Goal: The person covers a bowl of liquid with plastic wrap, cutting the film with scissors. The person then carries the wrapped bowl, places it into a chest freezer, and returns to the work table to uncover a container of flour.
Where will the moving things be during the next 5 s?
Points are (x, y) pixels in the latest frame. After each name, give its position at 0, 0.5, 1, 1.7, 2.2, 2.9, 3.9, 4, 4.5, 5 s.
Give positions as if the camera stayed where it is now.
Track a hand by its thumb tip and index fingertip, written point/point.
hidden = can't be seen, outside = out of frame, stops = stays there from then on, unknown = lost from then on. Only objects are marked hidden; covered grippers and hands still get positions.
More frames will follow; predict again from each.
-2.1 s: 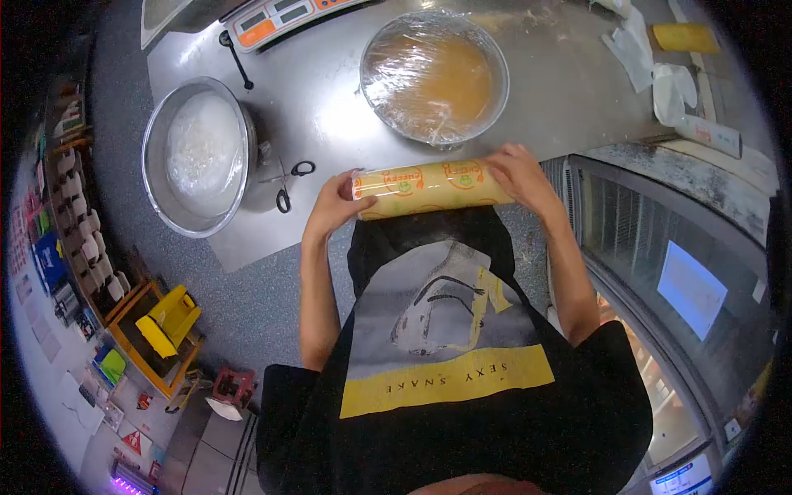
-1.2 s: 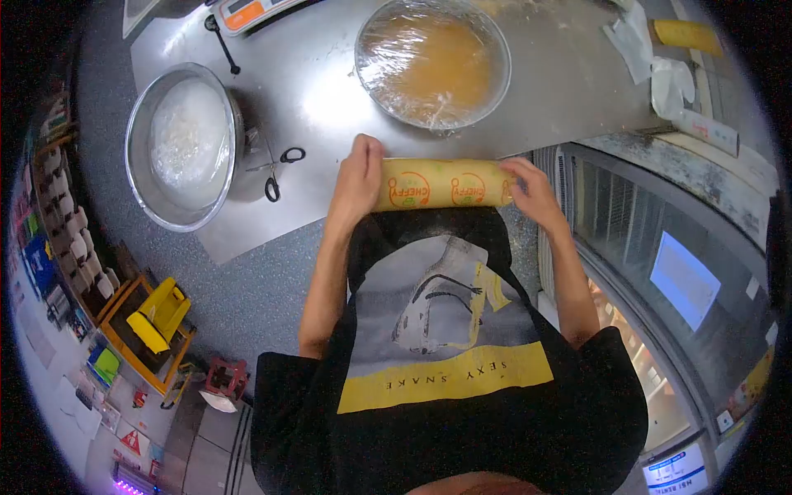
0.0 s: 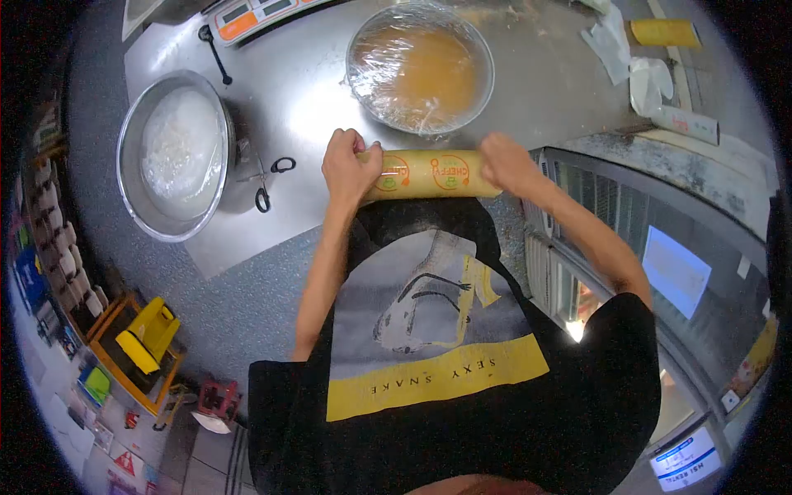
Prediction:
large yellow roll of plastic wrap: (429, 174) (423, 175) (420, 178) (427, 179) (424, 166) (420, 168) (429, 130) stops
metal bowl of amber liquid: (421, 69) (421, 69) (421, 69) (421, 69) (421, 69) (421, 69) (421, 69) (421, 69) (427, 59) (433, 55)
left hand: (373, 145)/(359, 151) (377, 150)/(377, 150) (396, 164)/(381, 161) (395, 149)/(376, 171) (398, 188)/(361, 200) (351, 165)/(333, 175) outside outside (362, 26)/(376, 29) (366, 22)/(389, 42)
right hand: (487, 166)/(488, 151) (486, 176)/(487, 168) (463, 165)/(468, 157) (440, 166)/(451, 162) (467, 176)/(479, 174) (517, 171)/(513, 168) (516, 28)/(513, 29) (499, 48)/(500, 42) (490, 71)/(473, 70) (503, 84)/(465, 92)

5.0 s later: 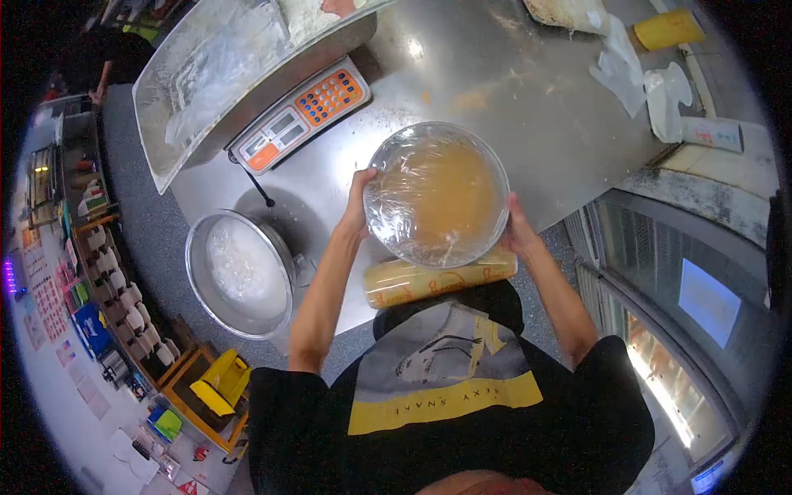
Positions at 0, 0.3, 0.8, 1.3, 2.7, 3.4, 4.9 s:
large yellow roll of plastic wrap: (442, 278) (442, 278) (442, 278) (442, 278) (500, 88) (573, 210) (503, 295)
metal bowl of amber liquid: (437, 194) (460, 129) (512, 37) (392, 259) (504, 155) stops
black-handled scissors: (324, 285) (324, 285) (324, 285) (324, 285) (324, 285) (324, 285) (339, 303)
left hand: (371, 166)/(399, 172) (378, 100)/(414, 108) outside (314, 245)/(345, 234) (435, 63)/(436, 80) (477, 261)/(454, 232) (501, 311)/(490, 296)
right hand: (510, 192)/(480, 194) (535, 136)/(512, 136) (639, 57)/(580, 40) (468, 252)/(442, 239) (556, 62)/(547, 70) (671, 212)/(653, 187) (358, 300)/(342, 294)

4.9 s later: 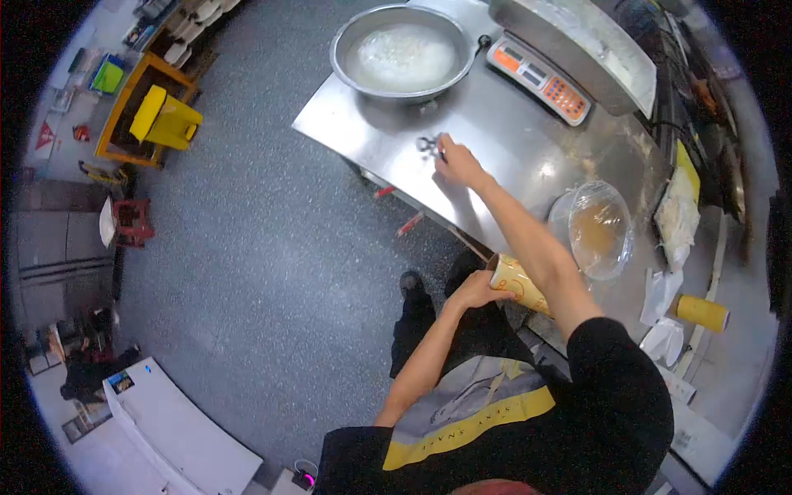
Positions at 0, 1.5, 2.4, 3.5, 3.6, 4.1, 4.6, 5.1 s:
large yellow roll of plastic wrap: (525, 286) (515, 297) (420, 284) (352, 100) stops
black-handled scissors: (431, 147) (598, 335) (498, 264) (493, 110) stops
left hand: (512, 295)/(509, 280) (502, 292)/(495, 283) (440, 290)/(421, 284) (512, 120)/(508, 88) (584, 181)/(592, 151) (581, 204)/(577, 199) (583, 227)/(589, 238) (573, 216)/(570, 217)
right hand: (441, 164)/(444, 146) (604, 336)/(605, 332) (529, 280)/(529, 284) (586, 187)/(589, 182) (619, 209)/(626, 206) (615, 263)/(601, 259) (637, 245)/(622, 238) (640, 229)/(613, 225)

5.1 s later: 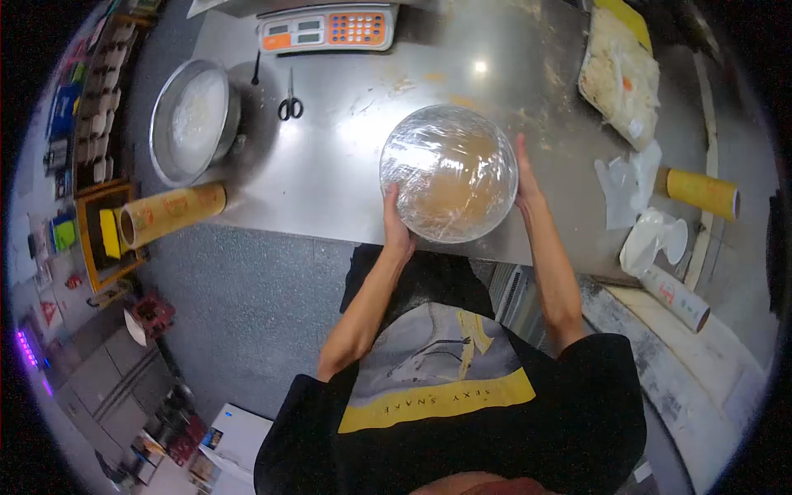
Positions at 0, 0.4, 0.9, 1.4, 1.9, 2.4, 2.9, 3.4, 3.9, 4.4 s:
metal bowl of amber liquid: (448, 173) (387, 228) (231, 341) (164, 369) (154, 386) (164, 410) (171, 430) (181, 442) (189, 453) (216, 465)
white chest freezer lid: (217, 468) (217, 468) (217, 468) (217, 468) (217, 468) (217, 468) (217, 468) (225, 476) (211, 491) (224, 494)
left hand: (386, 185)/(403, 174) (297, 220)/(325, 202) (215, 374)/(216, 336) (171, 387)/(172, 368) (237, 391)/(243, 391) (234, 417)/(239, 415) (222, 444)/(226, 445) (227, 459)/(228, 460) (220, 488)/(222, 490) outside
right hand: (523, 137)/(488, 142) (481, 245)/(456, 229) (259, 359)/(264, 325) (162, 377)/(165, 356) (147, 385)/(150, 378) (157, 412)/(160, 404) (165, 430)/(168, 425) (178, 446)/(180, 439) (185, 456)/(186, 450) (211, 465)/(214, 462)

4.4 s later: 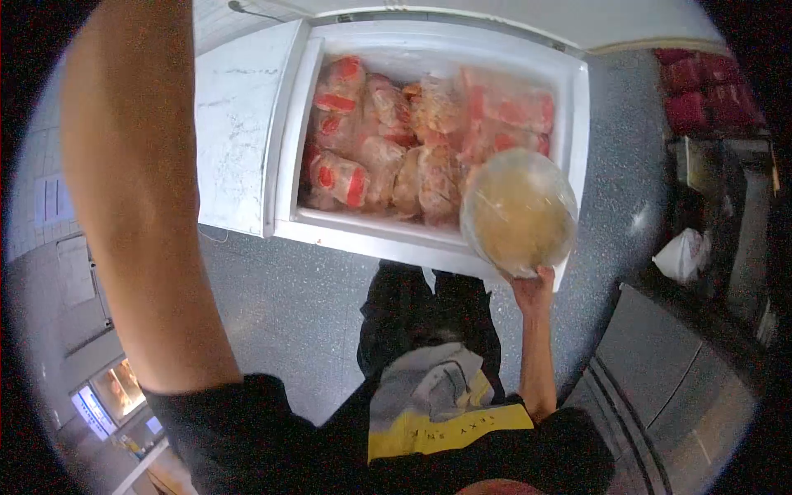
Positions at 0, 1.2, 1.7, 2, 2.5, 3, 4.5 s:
metal bowl of amber liquid: (520, 213) (418, 86) hidden hidden hidden hidden hidden
white chest freezer lid: (458, 10) outside (456, 198) (427, 181) (474, 213) hidden hidden
right hand: (532, 249)/(527, 228) (435, 114)/(444, 113) (522, 311)/(521, 306) (441, 386)/(442, 383) (301, 364)/(302, 364) (273, 401)/(273, 398) (230, 443)/(231, 440)

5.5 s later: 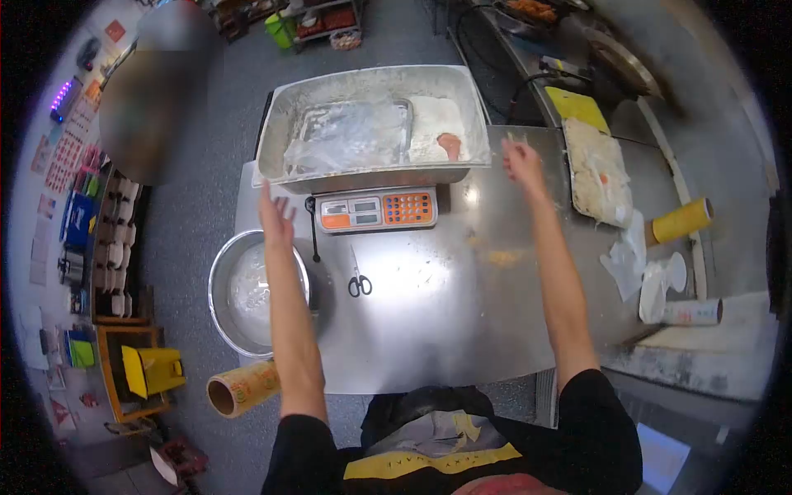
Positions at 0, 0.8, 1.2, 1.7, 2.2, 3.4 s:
large rectangular flour tub: (374, 127) (462, 279) (494, 338) stops
flour-dusted metal tray: (353, 136) (353, 136) (353, 136) (474, 338) (473, 336) (559, 232)
clear plastic sheet: (344, 144) (344, 144) (344, 144) (469, 351) (469, 349) (373, 453)
left hand: (264, 188)/(272, 189) (355, 329)/(349, 329) (403, 408)/(398, 404) (429, 409)/(434, 396) (466, 391)/(467, 384) (336, 445)/(323, 440)
right hand: (504, 147)/(503, 151) (587, 288)/(587, 288) (591, 333)/(600, 334) (522, 318)/(527, 301) (519, 304)/(518, 292) (617, 236)/(618, 232)

